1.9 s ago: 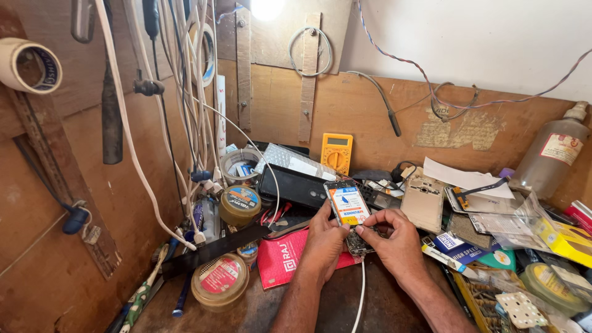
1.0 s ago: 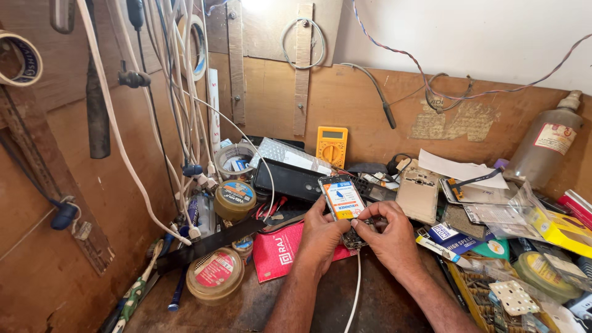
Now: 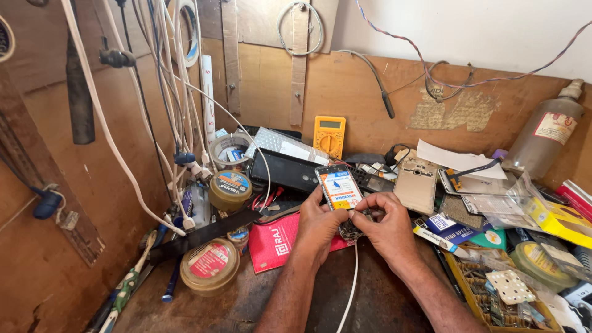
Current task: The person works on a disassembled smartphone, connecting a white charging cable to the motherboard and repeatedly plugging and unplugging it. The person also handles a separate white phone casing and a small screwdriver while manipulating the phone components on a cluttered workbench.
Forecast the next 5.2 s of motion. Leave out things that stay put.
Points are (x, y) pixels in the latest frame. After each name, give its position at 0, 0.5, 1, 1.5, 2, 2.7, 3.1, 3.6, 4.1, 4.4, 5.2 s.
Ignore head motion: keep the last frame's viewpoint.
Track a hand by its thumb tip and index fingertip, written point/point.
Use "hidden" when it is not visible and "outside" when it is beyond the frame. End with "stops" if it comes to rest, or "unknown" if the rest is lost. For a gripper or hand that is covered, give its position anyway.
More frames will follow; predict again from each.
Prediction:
left hand: (347, 215)/(341, 183) (343, 207)/(340, 182) (343, 208)/(330, 179) (341, 209)/(329, 179) (342, 208)/(332, 179) (348, 217)/(336, 179) (348, 217)/(334, 179) (345, 216)/(335, 180) (343, 215)/(337, 180) stops
right hand: (353, 215)/(360, 211) (352, 213)/(358, 208) (354, 211)/(360, 207) (352, 213)/(361, 210) (351, 214)/(361, 209) (355, 215)/(363, 213) (357, 214)/(361, 212) (353, 216)/(361, 212) (367, 211)/(369, 203) (356, 220)/(358, 207) (356, 209)/(359, 198)

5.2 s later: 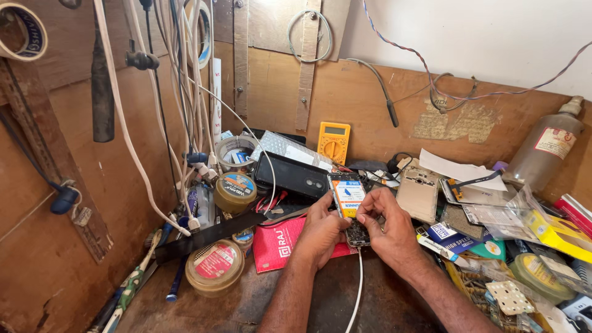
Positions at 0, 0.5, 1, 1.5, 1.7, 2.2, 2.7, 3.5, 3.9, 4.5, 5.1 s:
small yellow-green screwdriver: (381, 230) (378, 229) (389, 237) hidden hidden hidden hidden hidden hidden (395, 241) hidden
right hand: (362, 216)/(366, 206) (361, 226)/(367, 208) (373, 229)/(373, 208) (369, 243)/(364, 222) (361, 250)/(361, 224) (366, 250)/(372, 219) (368, 252)/(367, 221) (367, 256)/(370, 223) (367, 260)/(364, 227) (384, 243)/(383, 223) (384, 224)/(392, 207)

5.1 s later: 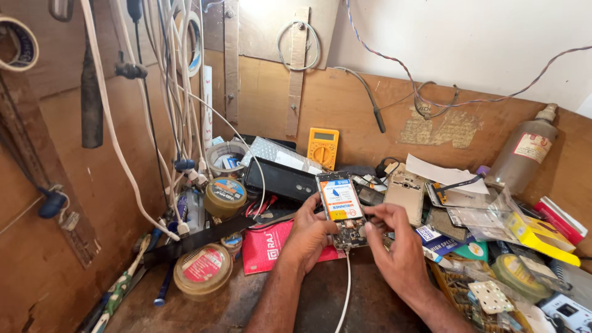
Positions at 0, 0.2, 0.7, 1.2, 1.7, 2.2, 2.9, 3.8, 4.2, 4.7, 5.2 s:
left hand: (337, 230)/(326, 191) (337, 230)/(328, 190) (337, 232)/(325, 191) (341, 229)/(328, 193) (342, 228)/(326, 193) (341, 229)/(325, 195) (335, 215)/(329, 193) (333, 216)/(327, 194) (331, 210)/(320, 191) (299, 179)/(340, 186) (338, 210)/(340, 203)
right hand: (368, 226)/(376, 210) (353, 215)/(368, 199) (347, 226)/(364, 207) (346, 228)/(365, 209) (347, 228)/(365, 209) (348, 228)/(366, 209) (348, 228)/(365, 212) (347, 230)/(366, 214) (336, 239)/(368, 204) (377, 241)/(381, 182) (373, 259)/(402, 282)

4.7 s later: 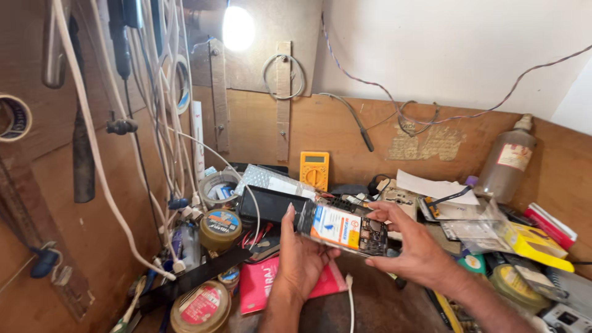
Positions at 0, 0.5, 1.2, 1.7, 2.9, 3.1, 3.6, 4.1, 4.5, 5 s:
white smartphone with exposed battery: (340, 228) (344, 230) (322, 221) (310, 216) (298, 223) stops
white charging cable: (352, 303) (352, 303) (363, 291) (355, 286) (350, 314) (351, 326) outside outside stops
left hand: (290, 205)/(331, 209) (331, 233)/(333, 225) (323, 230)/(319, 219) (314, 229)/(308, 215) (277, 212)/(306, 209) (277, 213)/(306, 209) (277, 215)/(305, 212) (276, 212)/(302, 212) (277, 212)/(302, 211) (265, 216)/(305, 205)
right hand: (371, 263)/(371, 203) (369, 283)/(399, 304) (377, 259)/(374, 267) (357, 237)/(348, 232) (328, 256)/(331, 251) (328, 258)/(331, 251) (328, 258)/(330, 253) (323, 265)/(324, 260) stops

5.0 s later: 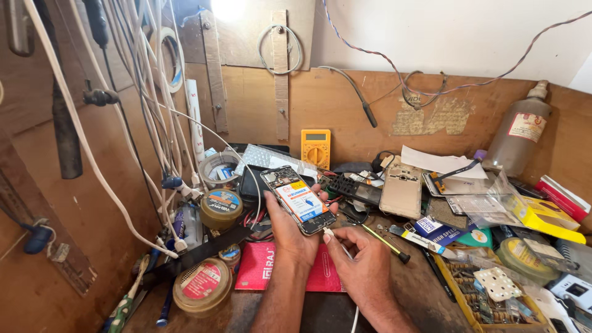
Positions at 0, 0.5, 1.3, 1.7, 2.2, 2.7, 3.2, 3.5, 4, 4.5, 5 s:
white smartphone with exposed battery: (299, 200) (300, 198) (298, 198) (299, 199) (299, 201) (298, 201) (297, 201) (297, 202) (296, 204) (313, 201) (333, 210)
white charging cable: (357, 310) (356, 304) (354, 306) (354, 310) (353, 313) (355, 314) (353, 317) (354, 319) (352, 322) (360, 286) (362, 287)
left hand: (265, 194)/(306, 182) (273, 186)/(305, 179) (287, 177)/(301, 174) (287, 178)/(301, 177) (288, 180)/(300, 181) (296, 179)/(297, 181) (297, 182)/(295, 183) (298, 182)/(295, 183) (297, 182)/(298, 183) (307, 191)/(302, 187) (324, 209)/(320, 193)
right hand: (327, 238)/(329, 234) (340, 227)/(343, 225) (336, 232)/(341, 221) (332, 237)/(334, 228) (328, 240)/(331, 231) (328, 245)/(331, 237) (326, 245)/(330, 240) (326, 247)/(330, 243) (325, 248)/(329, 243) (348, 219)/(342, 222) (353, 222)/(345, 229)

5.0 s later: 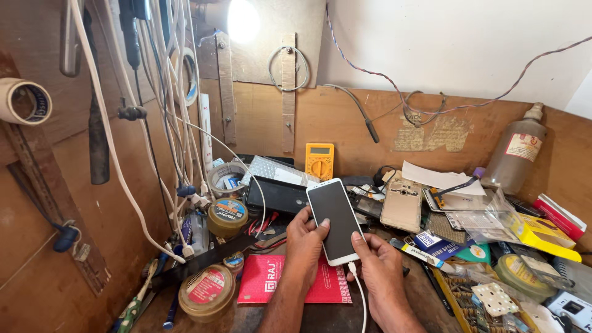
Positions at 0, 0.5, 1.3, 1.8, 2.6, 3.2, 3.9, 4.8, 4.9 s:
white charging cable: (363, 298) (362, 299) (359, 288) (357, 284) (357, 285) (357, 285) (360, 292) (358, 310) (356, 311)
left hand: (327, 221)/(324, 205) (326, 222)/(324, 206) (330, 221)/(324, 198) (331, 221)/(322, 195) (330, 221)/(322, 196) (331, 220)/(323, 196) (329, 221)/(329, 207) (346, 217)/(340, 202) (349, 217)/(339, 203)
right hand: (355, 234)/(347, 241) (355, 235)/(347, 241) (358, 234)/(348, 238) (360, 234)/(350, 238) (359, 235)/(350, 239) (359, 234)/(350, 238) (359, 235)/(348, 241) (356, 235)/(357, 234) (351, 235)/(351, 233)

